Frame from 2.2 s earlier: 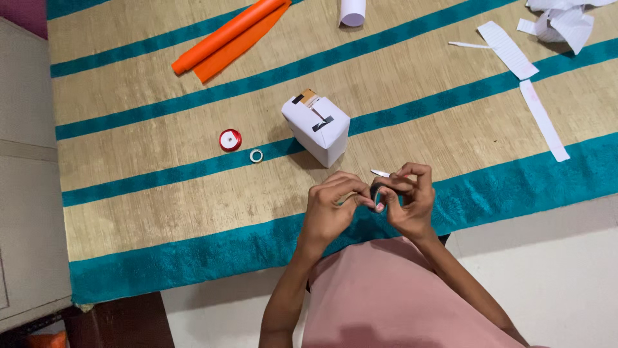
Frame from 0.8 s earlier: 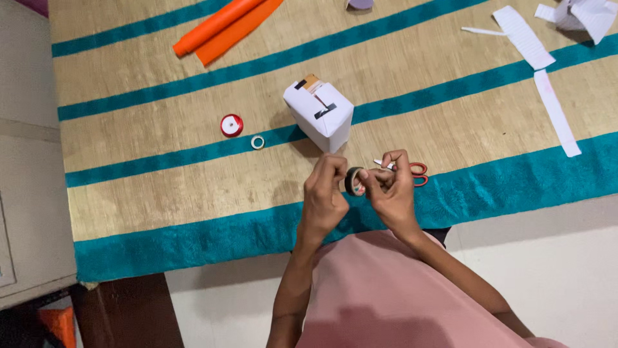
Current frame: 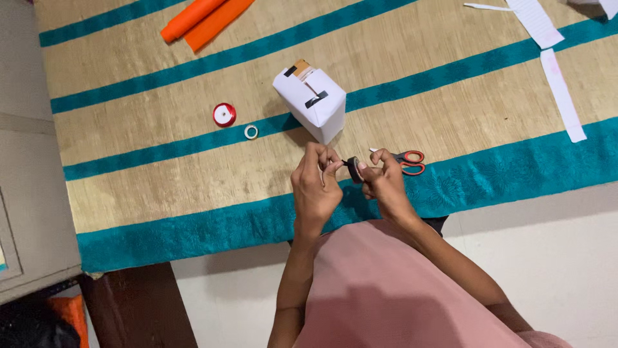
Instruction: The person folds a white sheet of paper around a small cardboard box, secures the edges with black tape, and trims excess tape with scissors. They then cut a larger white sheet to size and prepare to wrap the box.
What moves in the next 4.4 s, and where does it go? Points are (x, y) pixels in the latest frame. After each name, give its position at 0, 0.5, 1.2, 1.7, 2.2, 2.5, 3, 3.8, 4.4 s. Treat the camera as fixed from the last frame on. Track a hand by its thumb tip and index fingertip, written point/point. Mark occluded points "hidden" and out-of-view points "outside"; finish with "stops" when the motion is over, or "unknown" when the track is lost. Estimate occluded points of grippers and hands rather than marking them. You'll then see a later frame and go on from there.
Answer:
black tape roll: (355, 170) (348, 151) (377, 152) (369, 161) (346, 171) stops
red and black scissors: (400, 159) (403, 159) (409, 163) (382, 167) (391, 168) (392, 168) (362, 169) stops
small piece of black tape: hidden hidden hidden hidden (328, 154) (329, 164) (354, 181) stops
left hand: (338, 160)/(328, 158) (348, 152)/(347, 140) (352, 153)/(363, 135) (344, 168)/(362, 142) (328, 150)/(310, 125) (330, 166)/(311, 137) (345, 174)/(333, 165) (352, 174)/(343, 165) (339, 174)/(332, 169)
right hand: (361, 164)/(372, 162) (423, 172)/(416, 159) (422, 193)/(429, 161) (408, 183)/(402, 162) (407, 180)/(404, 171) (402, 172)/(399, 162) (354, 185)/(357, 175) (354, 186)/(362, 177) (356, 192)/(364, 180)

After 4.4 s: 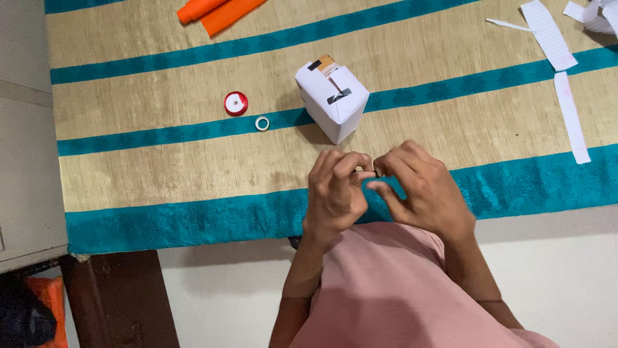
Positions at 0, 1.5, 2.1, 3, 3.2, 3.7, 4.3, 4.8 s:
small piece of black tape: (373, 173) (337, 125) (359, 56) (340, 81) (341, 81) (343, 86) stops
left hand: (359, 166)/(358, 159) (329, 130)/(297, 123) (319, 82)/(332, 64) (311, 113)/(331, 77) (315, 120)/(341, 91) (319, 118)/(338, 93) (323, 117)/(334, 93) (328, 117)/(337, 86)
right hand: (374, 186)/(383, 175) (345, 126)/(348, 124) (364, 54)/(365, 60) (343, 78)/(345, 82) (345, 77)/(347, 82) (346, 81)/(350, 84) (337, 87)/(347, 86) (339, 87)/(350, 73)

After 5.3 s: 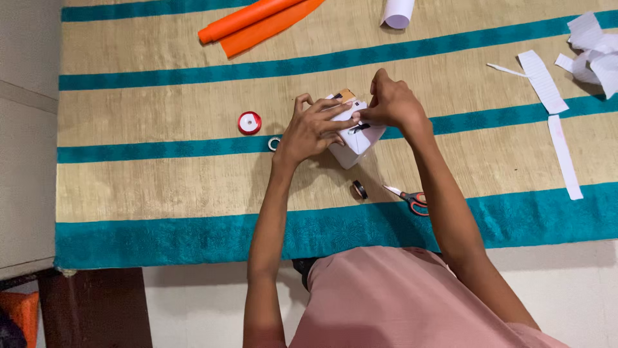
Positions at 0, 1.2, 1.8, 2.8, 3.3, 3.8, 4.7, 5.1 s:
partly wrapped cardboard box: (353, 130) (365, 131) (369, 134) (395, 122) (381, 118) stops
large curled white paper sheet: (398, 13) (398, 13) (398, 13) (398, 13) (398, 13) (398, 13) (481, 111) (404, 207)
left hand: (341, 145)/(358, 124) (334, 139)/(323, 116) (357, 162)/(328, 107) (405, 154)/(406, 102) (367, 147)/(338, 101) (335, 171)/(323, 136) (392, 177)/(379, 146) (356, 155)/(350, 144)
right hand: (358, 116)/(375, 93) (368, 150)/(404, 109) (387, 154)/(407, 119) (401, 158)/(426, 99) (416, 136)/(423, 94) (396, 51)/(420, 18) (479, 188)/(470, 193) (467, 209)/(467, 200)

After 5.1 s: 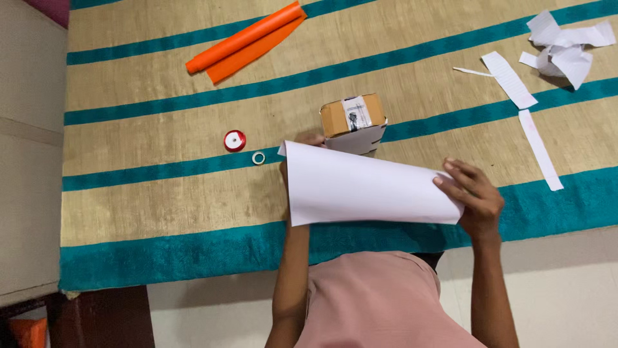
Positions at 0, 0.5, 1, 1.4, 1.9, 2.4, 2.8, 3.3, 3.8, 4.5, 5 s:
large curled white paper sheet: (369, 189) (376, 158) (395, 121) (390, 115) (405, 106) (398, 106) (399, 107) (400, 126) (390, 128) (353, 89) (351, 83)
left hand: (325, 148)/(320, 139) (340, 146)/(339, 143) (313, 129)/(305, 105) (333, 136)/(338, 118) (351, 139)/(354, 114) (339, 135)/(330, 114) (341, 142)/(343, 112) (366, 132)/(361, 104) (364, 141)/(355, 102) (330, 81)/(326, 74) (321, 88)/(320, 81)
right hand: (439, 187)/(435, 178) (447, 163)/(441, 139) (444, 125)/(448, 110) (432, 132)/(433, 108) (453, 122)/(460, 91) (444, 122)/(445, 94) (445, 123)/(447, 97) (438, 130)/(442, 107) (403, 135)/(384, 129) (376, 143)/(370, 117) (382, 124)/(375, 114)

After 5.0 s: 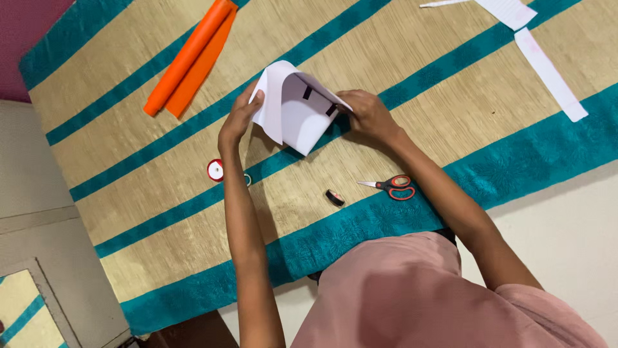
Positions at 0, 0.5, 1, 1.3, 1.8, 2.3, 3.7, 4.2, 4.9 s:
partly wrapped cardboard box: (307, 121) (297, 121) (299, 154) (293, 147) (304, 152) (300, 147) (301, 141) stops
large curled white paper sheet: (288, 87) (287, 80) (276, 113) (279, 110) (291, 101) (226, 136) (350, 167) (465, 106) (450, 103)
left hand: (265, 92)/(266, 79) (259, 94)/(263, 81) (246, 118)/(253, 105) (243, 121)/(253, 105) (256, 152)/(247, 119) (235, 192)/(218, 172) (362, 229)/(376, 206) (350, 217)/(364, 201) (341, 216)/(348, 198)
right hand: (346, 109)/(334, 100) (339, 132)/(332, 105) (323, 130)/(321, 122) (322, 127)/(333, 91) (319, 143)/(348, 75) (319, 159)/(324, 78) (393, 172)/(406, 127) (514, 123)/(530, 106) (508, 127)/(508, 115)

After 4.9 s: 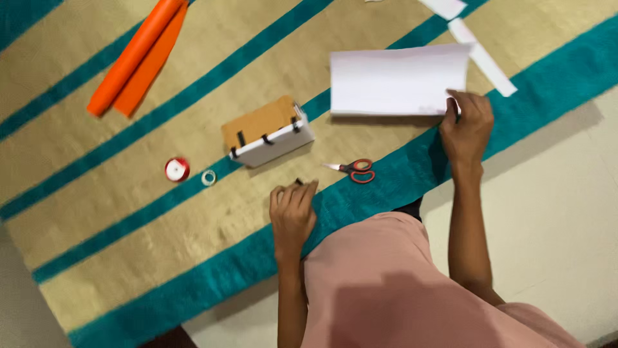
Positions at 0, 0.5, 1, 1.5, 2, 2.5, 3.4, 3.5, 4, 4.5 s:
black tape roll: (298, 183) (298, 183) (298, 183) (231, 199) (219, 205) stops
large curled white paper sheet: (398, 82) (392, 86) (392, 86) (388, 79) (361, 102) (378, 102) (380, 100) (383, 102) (371, 125) (376, 121)
left hand: (306, 200)/(312, 181) (278, 199)/(275, 193) (274, 195)/(262, 177) (241, 202)/(233, 195) (267, 193)/(273, 169) (239, 193)/(235, 183) (288, 187)/(290, 177) (292, 188)/(294, 178) (335, 166)/(316, 146) (334, 156)/(325, 139)
right hand: (450, 102)/(449, 90) (366, 177)/(352, 165) (378, 161)/(370, 139) (400, 118)/(392, 108) (392, 144)/(381, 148) (399, 150)/(380, 136) (382, 134)/(374, 104) (389, 138)/(379, 123) (387, 158)/(375, 156) (376, 180)/(367, 172)

